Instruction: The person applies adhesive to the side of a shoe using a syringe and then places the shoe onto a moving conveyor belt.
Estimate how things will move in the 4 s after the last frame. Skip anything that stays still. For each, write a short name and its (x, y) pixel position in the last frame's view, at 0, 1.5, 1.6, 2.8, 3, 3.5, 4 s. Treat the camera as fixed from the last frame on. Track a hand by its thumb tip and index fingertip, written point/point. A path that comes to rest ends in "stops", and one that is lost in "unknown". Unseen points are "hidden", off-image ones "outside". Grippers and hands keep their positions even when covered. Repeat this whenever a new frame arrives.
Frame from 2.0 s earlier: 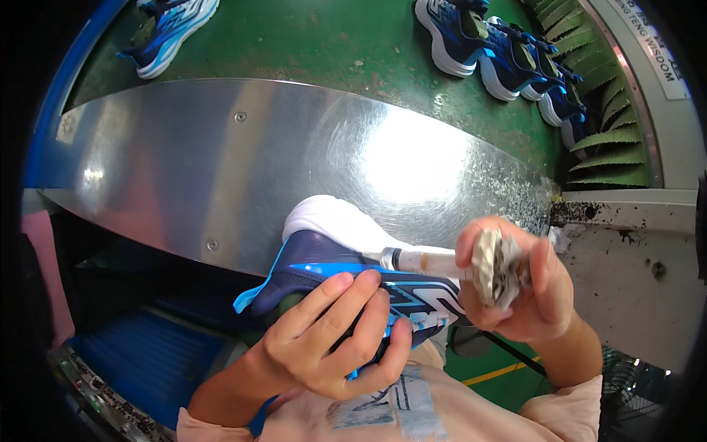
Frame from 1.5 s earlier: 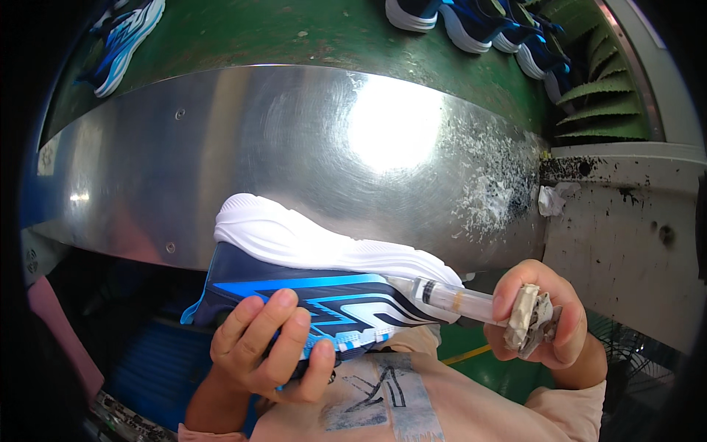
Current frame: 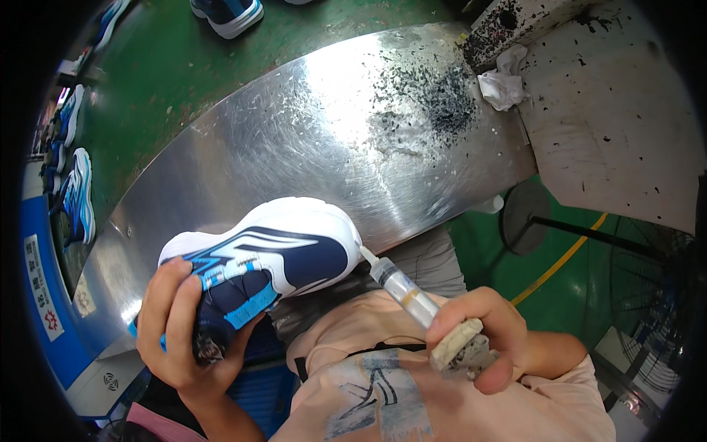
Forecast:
glue syringe with padded plunger: (420, 306) (449, 133) (450, 132) (505, 115) (508, 115) (382, 161) (118, 279)
blue and white sneaker: (260, 265) (179, 29) stops
blue and white sneaker: (77, 199) (82, 181) (84, 182) (179, 215) (213, 227) (236, 272) (222, 285)
left hand: (248, 309)/(193, 276) (85, 171)/(66, 174) (80, 191)/(62, 198) (171, 270)/(152, 187) (221, 278)/(199, 235) (268, 333)/(269, 324) (286, 354)/(280, 338)
right hand: (494, 397)/(424, 315) (413, 208)/(431, 160) (412, 207)/(431, 160) (542, 116)/(497, 118) (543, 107)/(502, 113) (581, 120)/(383, 156) (56, 210)/(109, 266)

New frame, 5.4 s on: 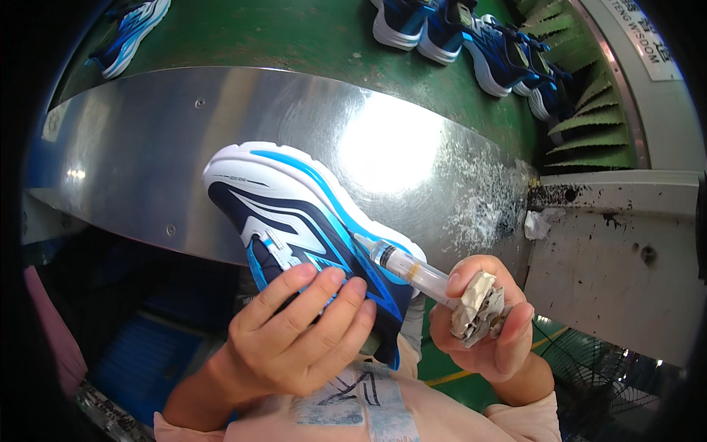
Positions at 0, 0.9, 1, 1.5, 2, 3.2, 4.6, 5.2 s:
glue syringe with padded plunger: (429, 281) (468, 291) (467, 290) (474, 291) (493, 291) (404, 236) (487, 312) (481, 305)
blue and white sneaker: (315, 243) (370, 242) (374, 239) (402, 228) (437, 255) (328, 279) (377, 242) (393, 214)
left hand: (342, 321)/(361, 312) (357, 298)/(371, 252) (355, 292)/(373, 245) (379, 265)/(408, 195) (440, 237)/(420, 231) (312, 310)/(328, 314) (332, 277)/(350, 224) (369, 232)/(366, 143)
right hand: (544, 315)/(430, 277) (533, 304)/(455, 292) (530, 306)/(453, 292) (522, 321)/(453, 293) (522, 333)/(473, 297) (464, 191)/(415, 247) (528, 364)/(477, 320) (502, 378)/(475, 314)

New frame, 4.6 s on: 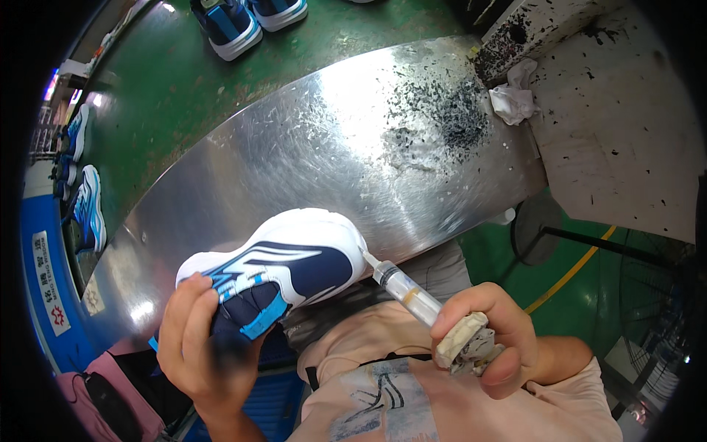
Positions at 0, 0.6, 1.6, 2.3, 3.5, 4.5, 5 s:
glue syringe with padded plunger: (422, 306) (408, 300) (329, 198) (421, 151) (427, 231) (497, 150) (461, 127)
blue and white sneaker: (274, 271) (263, 242) (240, 232) (240, 235) (234, 238) (236, 249) (127, 246)
left hand: (258, 320)/(208, 291) (235, 282)/(195, 209) (202, 246)/(176, 223) (185, 256)/(159, 242) (181, 280)/(161, 260) (191, 302)/(178, 268) (70, 256)/(85, 228)
right hand: (511, 379)/(427, 312) (468, 402)/(415, 308) (313, 268)/(318, 179) (389, 205)/(409, 139) (537, 179)/(446, 210) (622, 184)/(507, 140) (449, 199)/(451, 153)

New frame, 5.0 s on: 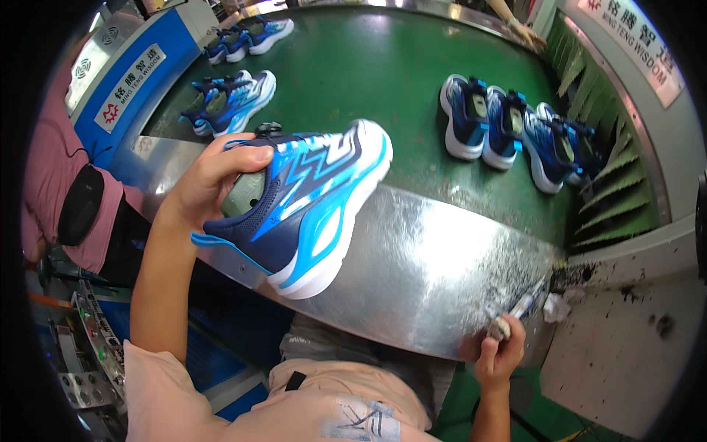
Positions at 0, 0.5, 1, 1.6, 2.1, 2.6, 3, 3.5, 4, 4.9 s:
glue syringe with padded plunger: (521, 307) (514, 314) (508, 318) (504, 318) (504, 347) (522, 335) (525, 333) (520, 328) (516, 313) (278, 213)
blue and white sneaker: (309, 204) (372, 103) (420, 99) stops
blue and white sneaker: (240, 104) (240, 104) (254, 95) (265, 150) (360, 227) (346, 291) (343, 284) (325, 296) (318, 290) (326, 283)
left hand: (262, 153)/(285, 151) (378, 81)/(368, 77) (258, 98)/(241, 80) (245, 170)/(230, 146) (294, 265)/(321, 170) (323, 317)/(343, 298) (319, 312)/(349, 293) (316, 331)/(326, 328) (321, 334)/(330, 332) (334, 356)/(343, 343)
right hand: (487, 341)/(505, 317) (472, 341)/(495, 324) (466, 342)/(490, 325) (472, 334)/(494, 318) (506, 354)/(503, 333) (528, 341)/(525, 326) (522, 345)/(520, 330) (515, 345)/(518, 330) (573, 343)/(523, 310) (297, 147)/(277, 202)

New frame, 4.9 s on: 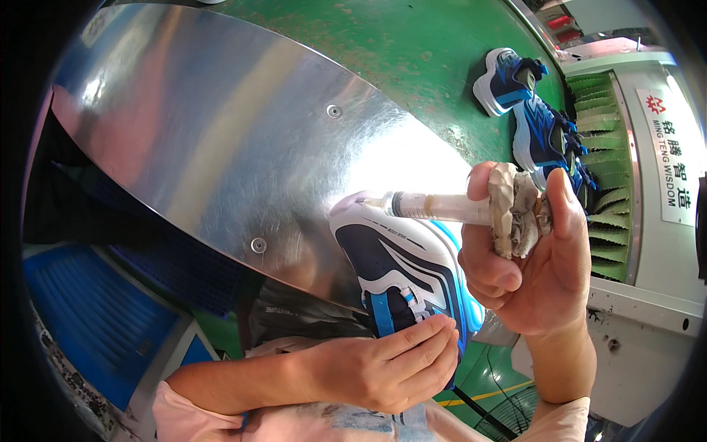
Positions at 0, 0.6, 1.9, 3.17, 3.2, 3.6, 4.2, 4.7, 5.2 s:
glue syringe with padded plunger: (458, 208) (510, 279) (497, 342) (513, 354) (511, 355) (488, 323) (477, 322) (506, 355) (500, 361)
blue and white sneaker: (407, 276) (407, 272) (453, 301) (488, 323) (488, 324) (508, 290) (371, 321) (381, 326) (401, 323)
left hand: (430, 367)/(443, 353) (426, 361)/(438, 352) (430, 338)/(444, 325) (503, 300)/(502, 273) (505, 300)/(502, 274) (486, 334)/(517, 299) (368, 360)/(389, 368) (354, 358)/(367, 372) (366, 358)/(387, 351)
right hand: (561, 154)/(465, 189) (603, 299)/(507, 275) (543, 358)/(494, 344) (523, 384)/(495, 351) (519, 387)/(494, 355) (513, 331)/(505, 325) (553, 297)/(467, 314) (569, 366)/(502, 355) (544, 375)/(494, 362)

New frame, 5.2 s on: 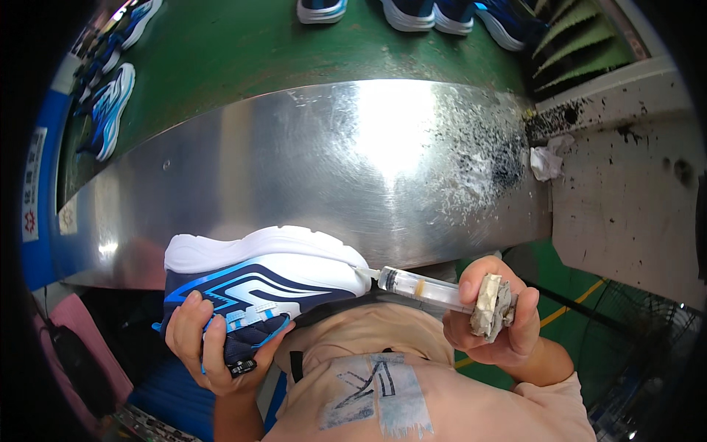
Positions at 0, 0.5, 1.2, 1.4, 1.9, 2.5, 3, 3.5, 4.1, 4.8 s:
glue syringe with padded plunger: (439, 293) (426, 308) (406, 276) (404, 286) (500, 185) (498, 189) (487, 183) (497, 214) (533, 195) (179, 210)
blue and white sneaker: (260, 287) (267, 274) (281, 219) (278, 212) (252, 11) outside stops
blue and white sneaker: (108, 112) (108, 112) (108, 112) (108, 112) (108, 112) (117, 105) (108, 121) (224, 189) (276, 243) (272, 266)
left hand: (283, 330)/(221, 319) (271, 317)/(209, 290) (249, 235)/(217, 175) (248, 222)/(220, 167) (245, 20)/outside (115, 102)/(92, 96) (108, 133)/(83, 138) (231, 288)/(189, 250) (298, 301)/(291, 253) (313, 335)/(321, 322)
right hand: (551, 294)/(443, 294) (520, 369)/(428, 316) (457, 370)/(408, 294) (437, 382)/(402, 309) (473, 226)/(486, 193) (460, 231)/(481, 200) (455, 219)/(477, 187) (506, 227)/(495, 203) (552, 201)/(531, 188) (180, 37)/(178, 189)

